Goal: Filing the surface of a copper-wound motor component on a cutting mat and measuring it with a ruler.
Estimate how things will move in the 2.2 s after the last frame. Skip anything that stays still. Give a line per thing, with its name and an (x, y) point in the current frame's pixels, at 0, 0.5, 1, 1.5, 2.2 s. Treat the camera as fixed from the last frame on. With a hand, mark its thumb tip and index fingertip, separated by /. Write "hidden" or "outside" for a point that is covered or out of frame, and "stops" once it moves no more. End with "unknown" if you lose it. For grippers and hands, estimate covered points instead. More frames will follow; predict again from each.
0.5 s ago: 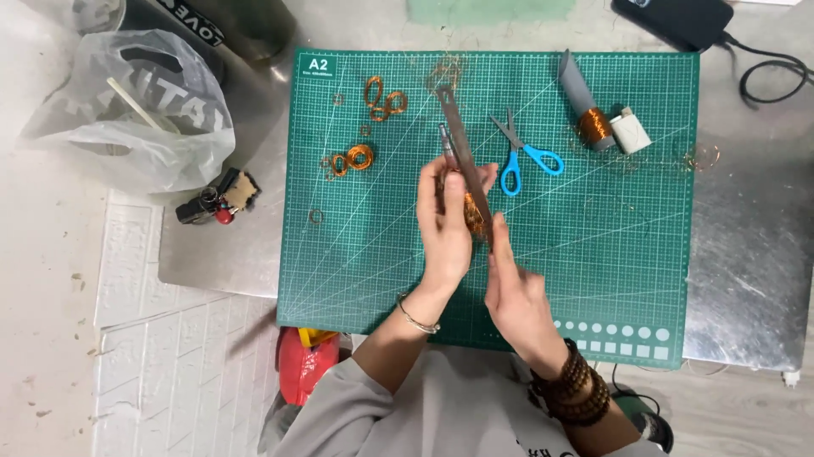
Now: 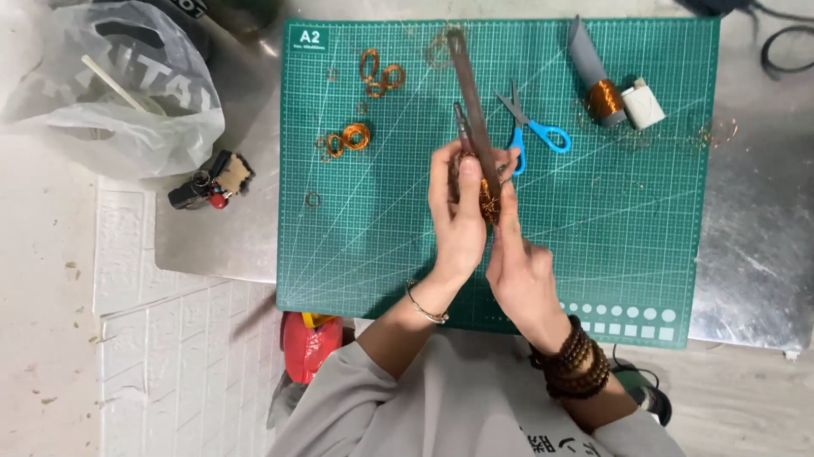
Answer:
flat metal file: (478, 122) (476, 144) (472, 159) (486, 125) (483, 142)
copper-wound motor rotor: (478, 176) (472, 180) (462, 166) (486, 180) (476, 174)
left hand: (465, 157)/(476, 139) (467, 159)/(479, 146) (453, 144)/(462, 132) (474, 157)/(481, 146) (469, 148)/(472, 142)

